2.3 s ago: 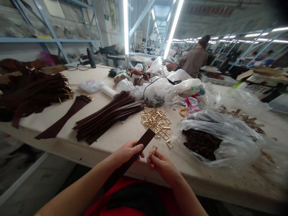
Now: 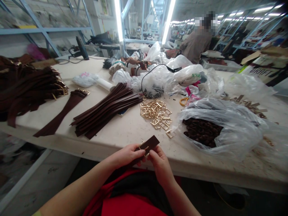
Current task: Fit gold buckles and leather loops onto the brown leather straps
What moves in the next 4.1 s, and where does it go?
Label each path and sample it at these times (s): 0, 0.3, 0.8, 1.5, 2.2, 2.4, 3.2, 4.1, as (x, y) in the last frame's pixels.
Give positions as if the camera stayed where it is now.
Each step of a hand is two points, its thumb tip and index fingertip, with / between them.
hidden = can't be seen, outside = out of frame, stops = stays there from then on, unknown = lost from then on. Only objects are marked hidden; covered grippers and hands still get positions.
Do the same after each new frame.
brown leather strap: (135, 161) (134, 163) (134, 167) (135, 170) (133, 161) (138, 156) (135, 161) (134, 159)
gold buckle: (143, 149) (143, 151) (143, 156) (145, 158) (143, 152) (145, 150) (146, 156) (144, 147)
small brown leather loop: hidden hidden hidden hidden hidden hidden (187, 134) (156, 142)
left hand: (148, 153)/(147, 156) (146, 153)/(146, 159) (146, 159)/(146, 162) (148, 162)/(147, 167) (149, 155)/(145, 157) (149, 154)/(149, 142) (151, 157)/(149, 157) (149, 149)/(147, 145)
right hand: (151, 150)/(149, 147) (149, 152)/(148, 148) (148, 157)/(149, 152) (150, 154)/(149, 152) (150, 159)/(145, 152) (151, 159)/(145, 150) (188, 134)/(191, 133) (157, 143)/(156, 144)

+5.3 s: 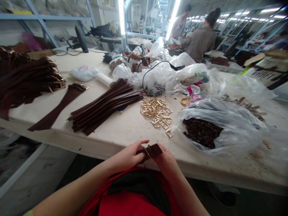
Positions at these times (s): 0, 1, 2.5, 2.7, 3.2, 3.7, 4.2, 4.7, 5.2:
brown leather strap: (135, 161) (129, 167) (129, 172) (128, 172) (127, 174) (127, 177) (127, 177) (127, 174) (130, 143)
gold buckle: (147, 152) (156, 149) (160, 156) (161, 157) (160, 158) (157, 163) (158, 163) (159, 162) (170, 146)
small brown leather loop: (151, 151) (154, 156) (151, 161) (152, 160) (152, 161) hidden hidden hidden (163, 145)
left hand: (146, 154)/(150, 141) (145, 165)/(146, 165) (147, 162)/(148, 164) (147, 164)/(146, 166) (145, 168)/(148, 166) (146, 169)/(150, 165) (145, 163)/(142, 175) (148, 170)/(146, 174) (131, 142)/(129, 142)
right hand: (156, 144)/(150, 148) (154, 149)/(153, 153) (150, 159)/(151, 155) (150, 156)/(150, 154) (150, 158)/(150, 156) (148, 165)/(147, 162) (150, 159)/(144, 153) (152, 157)/(146, 151) (165, 142)/(164, 142)

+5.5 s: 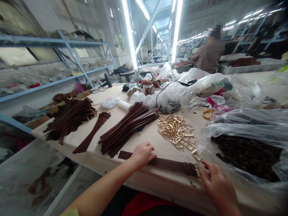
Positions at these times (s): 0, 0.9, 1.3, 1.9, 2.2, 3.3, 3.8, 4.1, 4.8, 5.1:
brown leather strap: (158, 163) (152, 160) stops
brown leather strap: hidden (126, 129) (170, 168) (176, 181) (168, 178) (165, 192) (167, 191) (166, 189) (165, 188) (160, 186)
small brown leather loop: hidden hidden hidden hidden (233, 151) (202, 171) (192, 168) (190, 167) hidden hidden
left hand: (156, 155)/(154, 150) (131, 123)/(132, 120) (155, 171)/(161, 170) (183, 185)/(183, 180) (177, 179)/(177, 177) (182, 185)/(182, 187) (188, 182)/(190, 190) (185, 180)/(186, 187) (181, 174)/(179, 177) (177, 170)/(173, 178)
right hand: (200, 168)/(202, 162) (202, 173)/(202, 163) (207, 168)/(197, 160) (230, 155)/(228, 154) (233, 151)/(234, 154) (207, 165)/(194, 162) (199, 168)/(188, 161) (192, 168)/(187, 161) (179, 177)/(173, 177) (191, 154)/(186, 149)

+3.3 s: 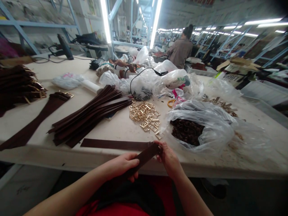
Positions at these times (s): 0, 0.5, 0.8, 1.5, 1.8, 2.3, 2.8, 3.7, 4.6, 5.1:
brown leather strap: (128, 170) (131, 168) (129, 168) (129, 167) (123, 166) (120, 166) (119, 169) (115, 166) (113, 169) (114, 176)
small brown leather loop: (160, 147) (153, 146) (151, 146) hidden hidden hidden hidden hidden hidden hidden
gold buckle: (158, 135) (158, 135) (158, 135) (158, 135) (159, 135) (159, 135) (160, 137) (143, 153) (143, 151) (141, 157)
left hand: (143, 161)/(143, 162) (148, 158)/(149, 163) (146, 157)/(146, 162) (143, 152)/(142, 155) (140, 150)/(136, 157) (136, 151)/(133, 157) (135, 154)/(132, 160) (134, 150)/(134, 151) (130, 155)/(130, 157) (135, 163)/(138, 166)
right hand: (163, 142)/(155, 142) (158, 145)/(151, 141) (152, 146)/(150, 141) (141, 155)/(137, 156) (154, 135)/(151, 131) (158, 138)/(161, 134) (160, 137)/(162, 140) (142, 147)/(141, 147) (144, 149)/(142, 141) (141, 153)/(138, 144)

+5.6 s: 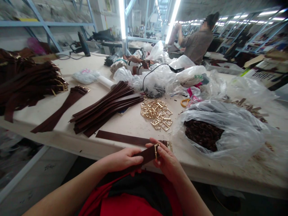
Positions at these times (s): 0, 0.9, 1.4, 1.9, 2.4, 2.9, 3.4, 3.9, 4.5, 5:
brown leather strap: (131, 167) (133, 165) (131, 166) (133, 169) (132, 170) (133, 169) (136, 159) (138, 161) (134, 161) (131, 160)
gold buckle: (157, 151) (146, 149) (142, 152) (142, 156) (142, 158) (144, 162) (146, 154) (147, 158) (144, 158) (142, 148)
small brown leather loop: hidden hidden hidden hidden hidden hidden hidden hidden (205, 130) (157, 146)
left hand: (146, 159)/(148, 162) (148, 157)/(149, 159) (147, 156)/(147, 161) (146, 159)/(145, 162) (146, 162)/(144, 164) (147, 169)/(146, 170) (149, 159)/(143, 159) (152, 160)/(151, 159) (149, 160)/(148, 159) (146, 151)/(145, 147)
right hand: (157, 147)/(152, 140) (149, 151)/(148, 145) (148, 155)/(147, 149) (149, 155)/(147, 153) (146, 158)/(147, 155) (149, 158)/(146, 155) (151, 160)/(147, 148) (198, 131)/(199, 131) (205, 129)/(205, 131) (158, 146)/(156, 150)

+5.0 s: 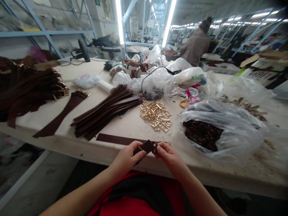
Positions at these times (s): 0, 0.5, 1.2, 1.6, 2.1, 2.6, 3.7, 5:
brown leather strap: (130, 161) (133, 165) (134, 166) (132, 170) (129, 179) (128, 179) (128, 180) (129, 182)
gold buckle: (141, 149) (145, 154) (146, 158) (150, 155) (158, 153) (159, 158) (162, 160) (160, 165)
small brown leather loop: (155, 147) (152, 152) (150, 158) (150, 162) (152, 157) (152, 159) (155, 161) (154, 164)
left hand: (145, 152)/(144, 148) (149, 160)/(149, 152) (142, 159)/(147, 146) (145, 165)/(145, 165) (149, 163)/(148, 166) (148, 159)/(148, 166) (148, 168)/(146, 166) (149, 178)/(147, 181)
right hand: (157, 147)/(155, 151) (153, 152)/(152, 149) (148, 156)/(143, 156) (150, 156)/(146, 158) (151, 156)/(152, 153) (149, 158)/(149, 157) (152, 160)/(151, 157) (151, 163)/(149, 161)

